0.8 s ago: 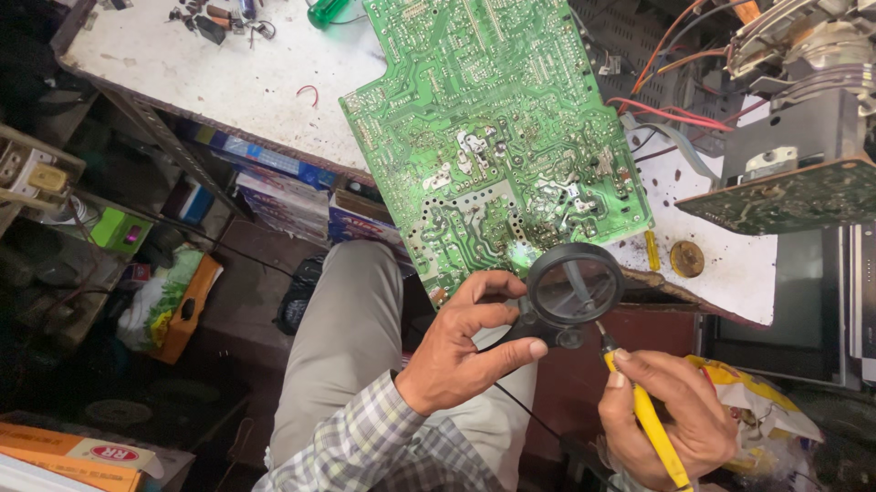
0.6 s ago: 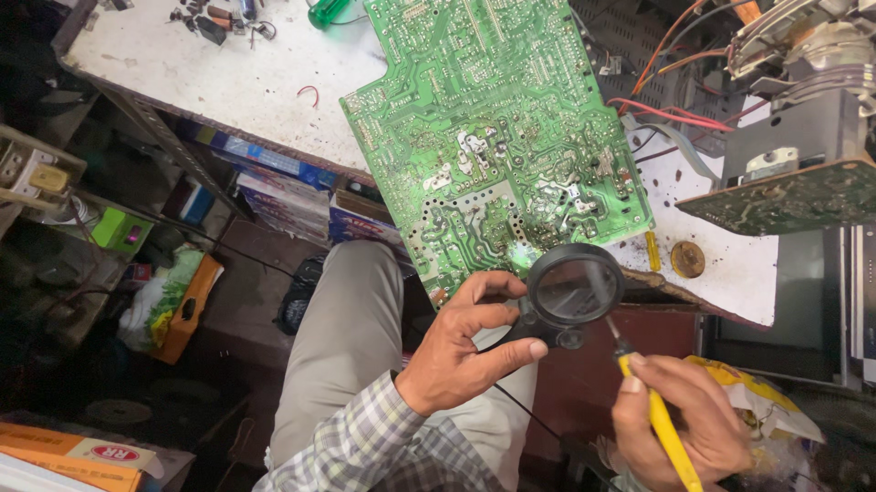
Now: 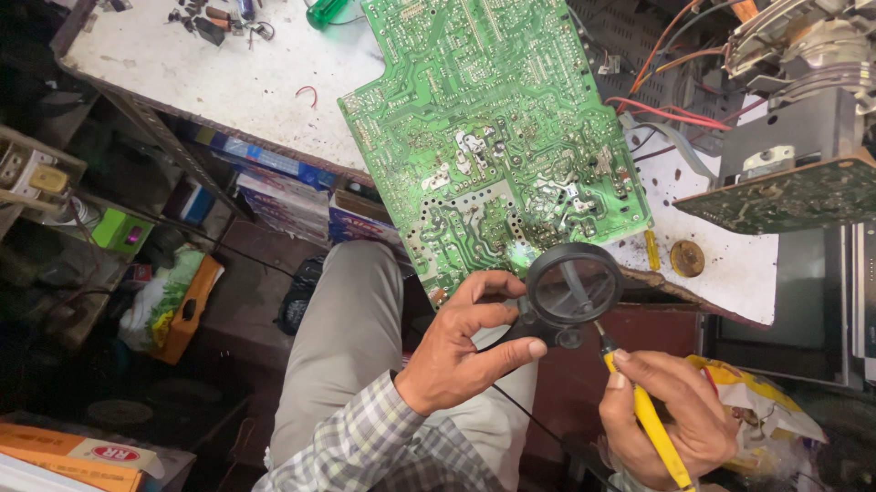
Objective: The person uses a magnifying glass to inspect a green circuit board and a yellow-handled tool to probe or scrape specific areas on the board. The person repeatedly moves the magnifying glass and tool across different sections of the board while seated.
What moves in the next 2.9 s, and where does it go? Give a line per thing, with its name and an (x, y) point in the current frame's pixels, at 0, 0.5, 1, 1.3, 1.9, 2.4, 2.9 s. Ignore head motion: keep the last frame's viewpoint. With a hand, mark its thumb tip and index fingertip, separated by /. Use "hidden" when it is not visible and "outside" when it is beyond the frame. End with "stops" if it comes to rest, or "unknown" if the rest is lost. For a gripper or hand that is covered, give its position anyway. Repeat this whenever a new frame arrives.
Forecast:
yellow-handled soldering iron: (645, 410) (644, 410) (646, 408) (697, 420) (677, 290) (695, 345) (634, 357)
small thin yellow tool: (652, 250) (652, 250) (652, 250) (652, 250) (652, 250) (658, 274) (590, 289)
right hand: (618, 368)/(628, 350) (619, 371)/(628, 351) (620, 369)/(630, 351) (690, 383)/(694, 363) (659, 265)/(676, 257) (658, 309)/(691, 310) (596, 324)/(632, 323)

